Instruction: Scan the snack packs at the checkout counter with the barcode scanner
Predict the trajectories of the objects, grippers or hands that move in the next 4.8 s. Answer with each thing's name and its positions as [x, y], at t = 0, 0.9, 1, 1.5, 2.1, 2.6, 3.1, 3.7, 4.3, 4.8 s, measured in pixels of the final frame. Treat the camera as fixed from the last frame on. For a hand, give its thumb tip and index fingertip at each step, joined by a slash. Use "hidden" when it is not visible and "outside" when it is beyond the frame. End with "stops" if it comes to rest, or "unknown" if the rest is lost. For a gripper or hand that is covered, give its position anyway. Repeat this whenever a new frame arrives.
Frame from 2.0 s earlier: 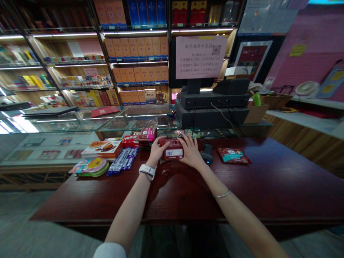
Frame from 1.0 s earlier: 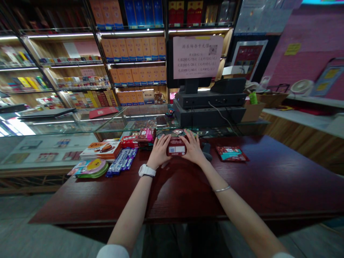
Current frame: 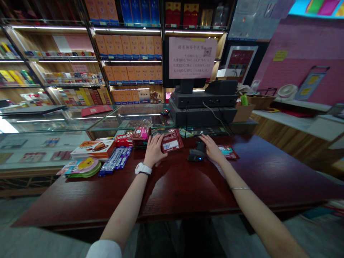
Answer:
black handheld barcode scanner: [198, 153] [189, 155] [190, 150] [187, 152] [186, 152] [191, 151] [194, 153] [195, 154] [197, 152] [197, 152]
right hand: [207, 147]/[199, 136] [194, 157]/[185, 149] [193, 155]/[188, 147] [189, 159]/[187, 154] [189, 159]/[187, 154] [197, 154]/[190, 146] [201, 153]/[192, 147] [204, 152]/[194, 148] [175, 139]/[181, 131] [179, 140]/[183, 137]

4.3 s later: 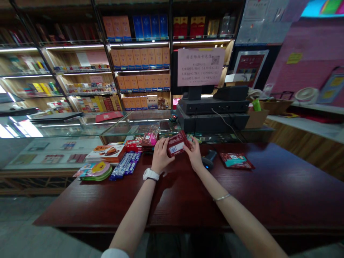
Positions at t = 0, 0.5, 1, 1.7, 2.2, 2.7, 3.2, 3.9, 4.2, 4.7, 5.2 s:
green and brown snack pack: [176, 144] [179, 146] [177, 143] [171, 149] [151, 166] [146, 168] [146, 165] stops
left hand: [171, 155]/[168, 138] [175, 156]/[177, 143] [173, 147]/[172, 148] [167, 150]/[162, 145] [149, 167]/[143, 160] [145, 173]/[143, 168] [145, 185]/[144, 173] [144, 180]/[145, 168] [157, 180]/[161, 172] [211, 186]/[216, 178] [235, 174]/[234, 163]
right hand: [183, 146]/[189, 137] [188, 146]/[192, 143] [181, 151]/[186, 140] [168, 165]/[177, 142] [153, 180]/[153, 162] [145, 180]/[149, 167] [146, 187]/[150, 172] [147, 185]/[149, 168] [171, 176]/[166, 167] [219, 174]/[215, 160] [240, 171]/[242, 160]

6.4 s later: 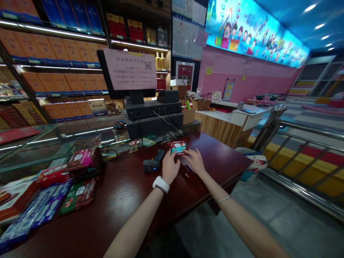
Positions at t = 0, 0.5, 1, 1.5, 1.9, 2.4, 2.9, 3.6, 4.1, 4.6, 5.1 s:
teal and brown snack pack: [178, 148] [146, 140] [119, 152] [120, 158] [121, 160] [125, 162] [126, 164] [127, 168] [126, 166] stops
left hand: [177, 159]/[176, 150] [143, 153]/[144, 147] [117, 164]/[115, 160] [113, 168]/[117, 164] [116, 165]/[115, 160] [125, 174]/[122, 155] [121, 173]/[122, 155] [124, 175]/[126, 157] [122, 175]/[124, 159] stops
right hand: [183, 154]/[182, 150] [154, 148]/[152, 144] [128, 160]/[125, 155] [135, 161]/[129, 159] [132, 160]/[130, 159] [134, 157]/[135, 156] [133, 158]/[135, 148] [133, 170]/[125, 156] [132, 170]/[123, 157] [157, 161]/[151, 154] [164, 163]/[155, 157]

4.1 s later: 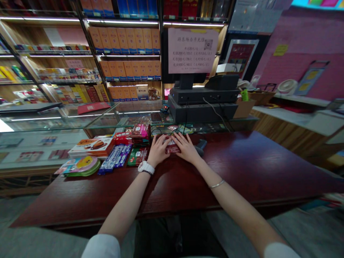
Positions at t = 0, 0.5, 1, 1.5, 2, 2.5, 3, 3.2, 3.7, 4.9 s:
black handheld barcode scanner: [200, 148] [200, 148] [197, 151] [191, 157] [181, 158] [189, 147] [189, 146] [188, 146] [191, 146] [198, 150]
right hand: [176, 151]/[171, 137] [200, 149]/[195, 141] [205, 153]/[196, 144] [196, 158]/[190, 150] [186, 160]/[178, 149] [192, 153]/[189, 145] [191, 153]/[189, 147] [191, 153]/[190, 146] [195, 151]/[192, 144] [206, 152]/[194, 144]

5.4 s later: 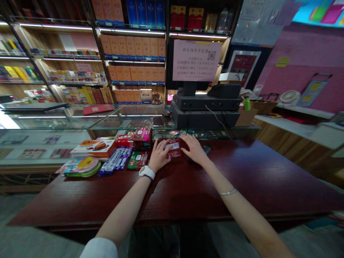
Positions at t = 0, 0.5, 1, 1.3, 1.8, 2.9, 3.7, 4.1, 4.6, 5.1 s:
teal and brown snack pack: [172, 149] [175, 152] [176, 146] [174, 146] [158, 155] [137, 158] stops
left hand: [169, 157]/[172, 147] [169, 158]/[175, 151] [169, 152]/[175, 147] [166, 149]/[171, 145] [151, 164]/[155, 163] [140, 167]/[142, 165] [142, 166]/[146, 165] [147, 169]/[149, 165] [172, 153]/[175, 149] [171, 157]/[173, 155]
right hand: [183, 148]/[178, 137] [180, 149]/[177, 141] [180, 146]/[179, 147] [180, 149]/[177, 151] [168, 159]/[165, 162] [151, 161]/[140, 159] [156, 162]/[145, 159] [156, 157]/[147, 150] [168, 134]/[168, 136] [172, 142]/[172, 145]

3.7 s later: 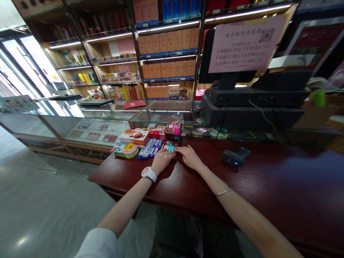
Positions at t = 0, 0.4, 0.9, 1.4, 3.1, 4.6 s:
left hand: [172, 157]/[176, 156] [177, 160]/[178, 157] [203, 149]/[206, 146] [200, 153]/[203, 151] unknown
right hand: [185, 155]/[174, 151] [186, 151]/[178, 143] [202, 129]/[201, 131] [205, 137]/[204, 140] [197, 159]/[189, 152] [172, 162]/[174, 148]

